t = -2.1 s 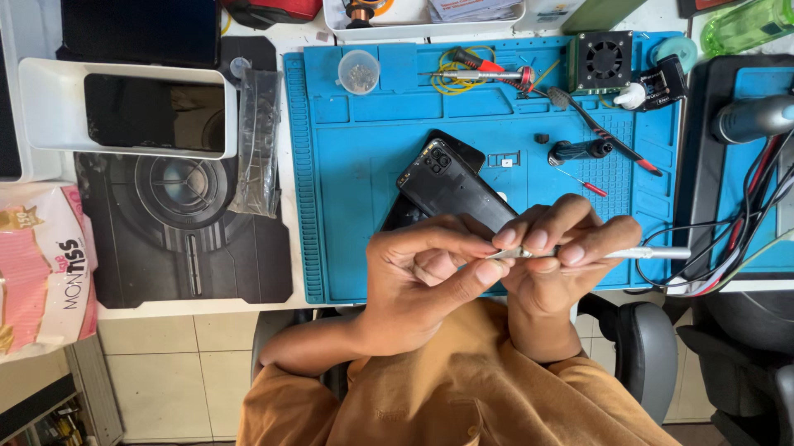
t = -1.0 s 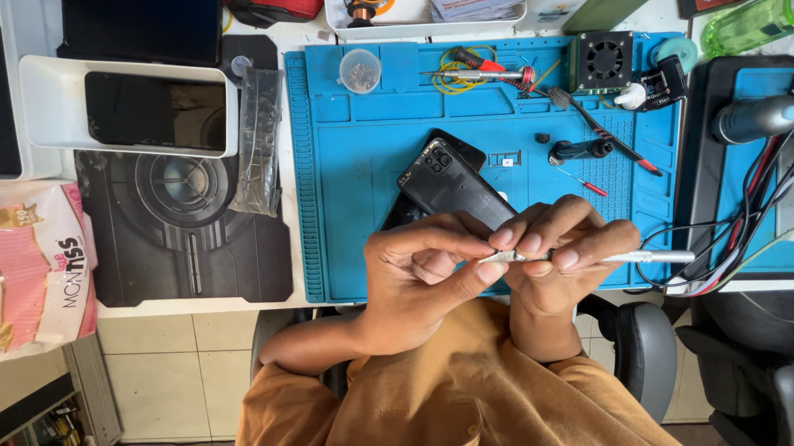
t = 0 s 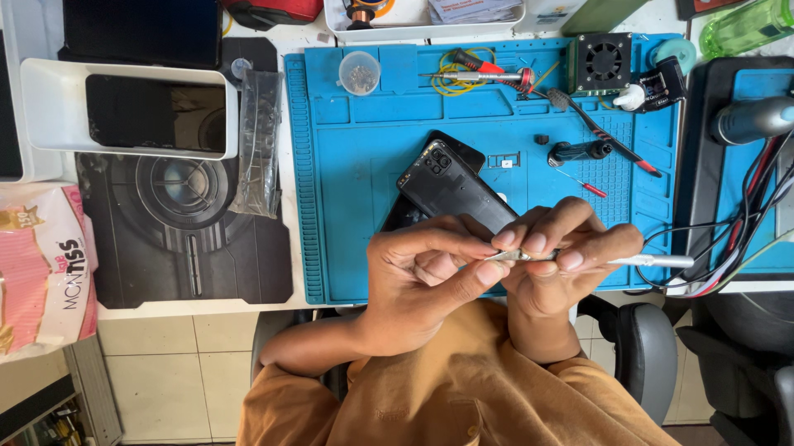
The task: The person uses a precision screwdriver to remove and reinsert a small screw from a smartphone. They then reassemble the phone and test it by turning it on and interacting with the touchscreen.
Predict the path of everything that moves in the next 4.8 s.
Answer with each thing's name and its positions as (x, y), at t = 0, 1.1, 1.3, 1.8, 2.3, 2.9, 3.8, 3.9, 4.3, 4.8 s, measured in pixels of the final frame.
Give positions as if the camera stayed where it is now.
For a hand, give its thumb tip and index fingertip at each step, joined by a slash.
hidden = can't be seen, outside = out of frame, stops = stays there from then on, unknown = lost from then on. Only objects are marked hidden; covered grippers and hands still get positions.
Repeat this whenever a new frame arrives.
silver craft knife: (593, 258) (590, 260) (590, 260) (606, 229) (614, 229) (620, 256) (611, 268) (609, 270) (596, 279) (601, 280)
right hand: (543, 266)/(573, 247) (542, 267)/(572, 249) (540, 266)/(574, 250) (577, 246)/(589, 225) (579, 258)/(569, 236) (562, 268)/(578, 237) (555, 273)/(575, 245) (552, 273)/(572, 246) (544, 273)/(562, 252) (546, 279)/(569, 252)

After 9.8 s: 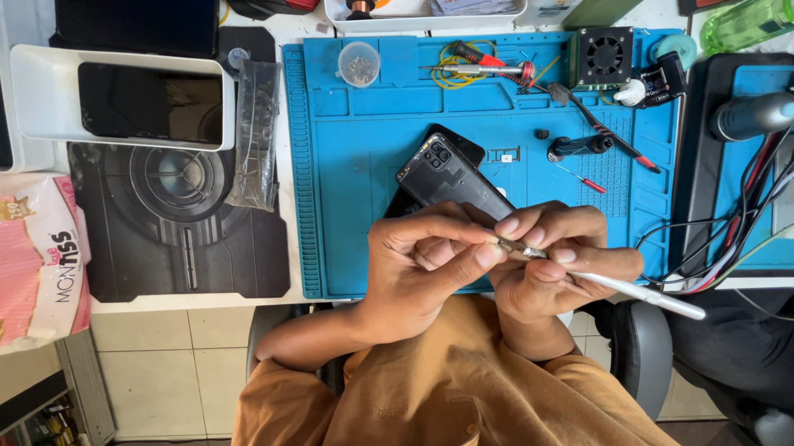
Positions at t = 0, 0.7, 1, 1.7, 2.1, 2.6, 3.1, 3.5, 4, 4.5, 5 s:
silver craft knife: (599, 279) (604, 278) (606, 285) (606, 282) (600, 277) (610, 284) (611, 284) (609, 280) (607, 272) (610, 260) (607, 269)
left hand: (486, 254)/(494, 238) (485, 259)/(493, 244) (488, 260)/(495, 243) (489, 262)/(494, 250) (488, 260)/(496, 245) (490, 264)/(495, 254) (493, 265)/(499, 250) (491, 263)/(496, 251) (490, 261)/(493, 243) stops
right hand: (550, 272)/(571, 251) (554, 277)/(574, 253) (556, 279)/(577, 254) (555, 281)/(580, 257) (550, 276)/(574, 253) (565, 284)/(583, 258) (561, 281)/(584, 257) (557, 277)/(577, 255) (551, 268)/(574, 249) (570, 266)/(580, 242) (555, 272)/(576, 247)

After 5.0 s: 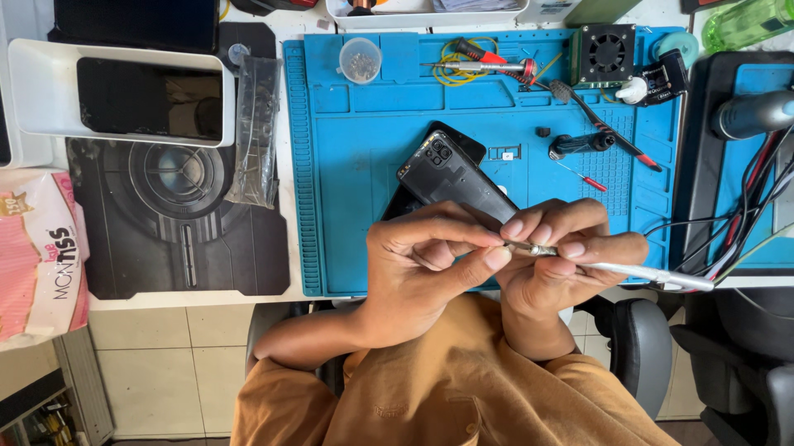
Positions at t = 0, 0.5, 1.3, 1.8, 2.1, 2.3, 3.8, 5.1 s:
silver craft knife: (608, 266) (608, 267) (606, 270) (610, 269) (607, 265) (606, 265) (625, 247) (679, 359)
left hand: (494, 256)/(497, 237) (491, 255)/(494, 240) (491, 256)/(494, 238) (494, 257)/(496, 247) (492, 255)/(498, 237) (493, 256)/(495, 245) (492, 261)/(500, 247) (459, 291)/(454, 223)
right hand: (556, 269)/(577, 245) (553, 270)/(573, 247) (553, 270)/(574, 248) (558, 272)/(579, 247) (554, 265)/(574, 244) (554, 265)/(572, 244) (609, 260)/(599, 232) (659, 437)/(639, 428)

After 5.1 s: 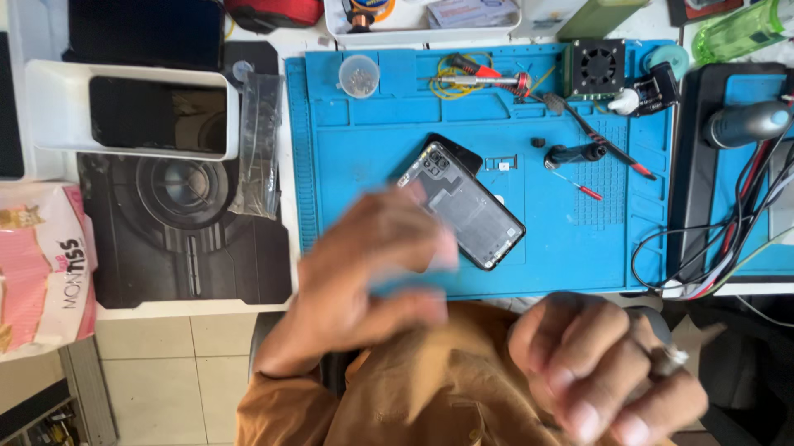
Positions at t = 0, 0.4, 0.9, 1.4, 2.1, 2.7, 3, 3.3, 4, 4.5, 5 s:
silver craft knife: (667, 358) (564, 273) (570, 268) (565, 263) (574, 266) (576, 279) (600, 312) (654, 348) (725, 401) (772, 414) (764, 404)
tiny dark phone part: hidden (501, 274) (481, 261) (483, 259) (489, 263) (482, 268) (522, 280) (574, 302) (655, 336) (708, 343) (705, 324)
left hand: (456, 294)/(450, 228) (489, 303)/(478, 270) (459, 270)/(468, 246) (463, 281)/(462, 247) (469, 283)/(470, 252) (474, 253)/(464, 237) (516, 277)/(511, 270) (559, 314)/(560, 284) (644, 338)/(641, 328) (692, 338)/(692, 331) (684, 314)/(684, 305)
right hand: (649, 435)/(630, 426) (511, 275)/(548, 263) (503, 240)/(526, 234) (489, 257)/(516, 245) (500, 260)/(532, 246) (500, 263)/(516, 252) (522, 279)/(535, 268) (581, 302)/(593, 295) (662, 346)/(681, 339) (720, 358)/(732, 345) (721, 349)/(733, 334)

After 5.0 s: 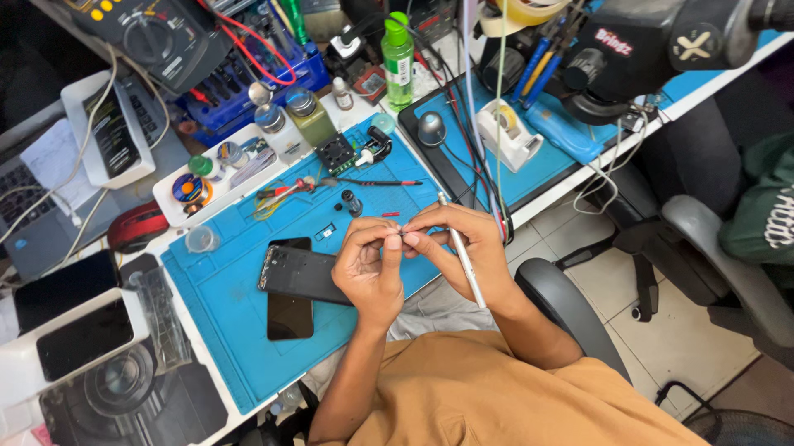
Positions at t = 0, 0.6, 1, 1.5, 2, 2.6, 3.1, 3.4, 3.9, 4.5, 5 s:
silver craft knife: (462, 250) (434, 271) (402, 302) (318, 229) (281, 240) (241, 250) (309, 269) (327, 268) (609, 110) (334, 247) (315, 252)
tiny dark phone part: (401, 232) (381, 259) (322, 300) hidden hidden hidden hidden (288, 271) (286, 265) (283, 257) (279, 280)
left hand: (396, 234)/(392, 230) (376, 262)/(373, 260) (317, 303)/(316, 300) (264, 330)/(261, 326) (240, 319)/(241, 312) (246, 294)/(243, 291) (269, 280)/(268, 274) (286, 274)/(281, 267) (302, 261)/(301, 259) (279, 267)/(273, 261) (281, 293)/(263, 282)
right hand: (411, 238)/(407, 227) (391, 266)/(386, 255) (359, 305)/(354, 294) (278, 239)/(276, 230) (234, 178)/(218, 168) (218, 269)/(207, 250) (278, 285)/(269, 275) (297, 274)/(288, 264) (618, 11)/outside (290, 258)/(285, 244) (284, 277)/(289, 267)

